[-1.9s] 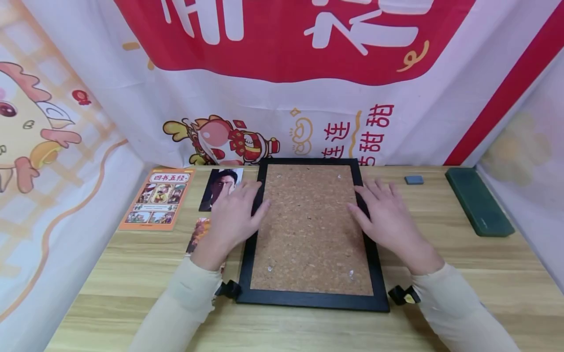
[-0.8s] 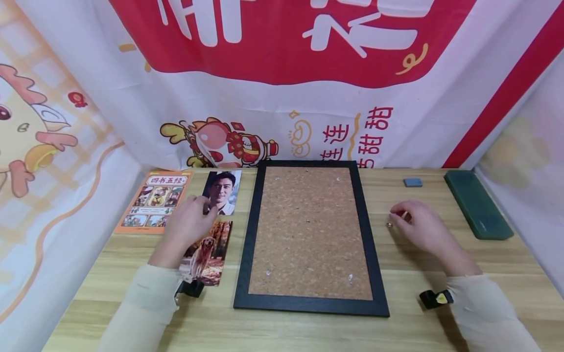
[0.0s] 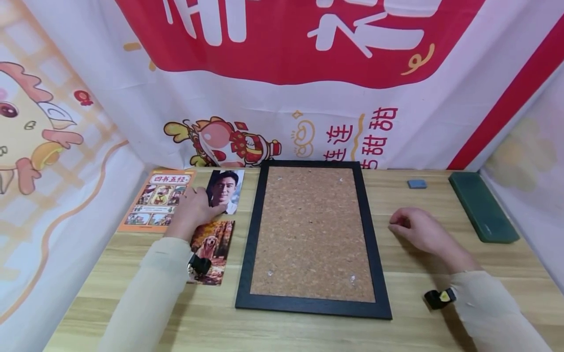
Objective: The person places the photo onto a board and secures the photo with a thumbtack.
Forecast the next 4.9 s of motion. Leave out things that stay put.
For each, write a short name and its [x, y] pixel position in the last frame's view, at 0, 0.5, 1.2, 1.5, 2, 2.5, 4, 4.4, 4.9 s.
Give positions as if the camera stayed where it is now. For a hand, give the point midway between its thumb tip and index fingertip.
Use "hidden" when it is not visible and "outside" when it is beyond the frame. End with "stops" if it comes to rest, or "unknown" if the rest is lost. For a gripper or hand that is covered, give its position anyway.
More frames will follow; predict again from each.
portrait photo of a man: [224, 192] [223, 192] [221, 192] [222, 189] [242, 188] [267, 190] [307, 192] stops
small metal thumbtack: hidden hidden [387, 217] [386, 217] [383, 217] [381, 214] [374, 221] [368, 221] [353, 208]
left hand: [209, 198] [208, 196] [205, 188] [207, 187] [226, 185] [251, 186] [294, 182] stops
right hand: [385, 225] [385, 225] [383, 218] [383, 217] [379, 217] [379, 213] [371, 220] [365, 220] [350, 208]

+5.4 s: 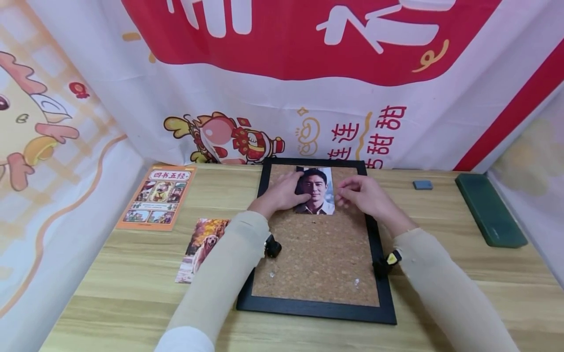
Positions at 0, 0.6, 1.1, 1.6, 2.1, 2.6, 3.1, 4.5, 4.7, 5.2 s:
small metal thumbtack: [337, 191] [323, 177] [315, 170] [312, 169] hidden hidden hidden [314, 170] stops
right hand: [333, 190] [319, 179] [313, 168] [310, 167] [309, 169] [313, 172] [312, 173] [336, 184] [342, 188] [368, 203]

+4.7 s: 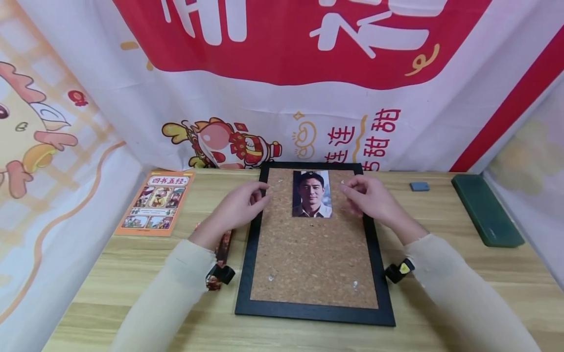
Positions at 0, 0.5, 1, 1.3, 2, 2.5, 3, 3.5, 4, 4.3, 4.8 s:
photo of a golden retriever: [221, 251] [221, 251] [221, 251] [209, 259] [206, 259] [207, 255] [226, 253] [251, 258] [286, 259] [300, 259] [314, 260]
left hand: [266, 192] [242, 211] [216, 228] [206, 239] [197, 239] [192, 231] [206, 226] [231, 229] [260, 230] [275, 234] [291, 238]
right hand: [339, 191] [365, 204] [391, 219] [395, 225] [390, 228] stops

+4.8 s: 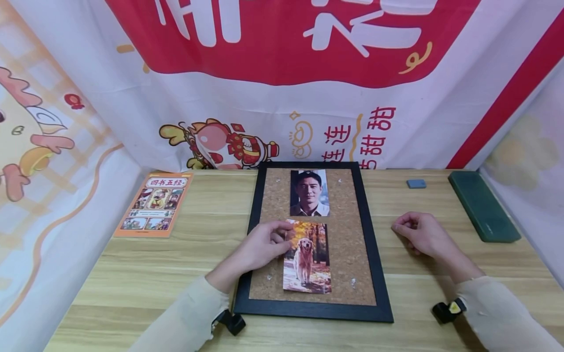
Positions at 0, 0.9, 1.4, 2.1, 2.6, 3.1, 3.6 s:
small metal thumbtack: hidden [361, 227] [325, 225] [310, 223] stops
right hand: [389, 226] [358, 225] [323, 226] [307, 223] stops

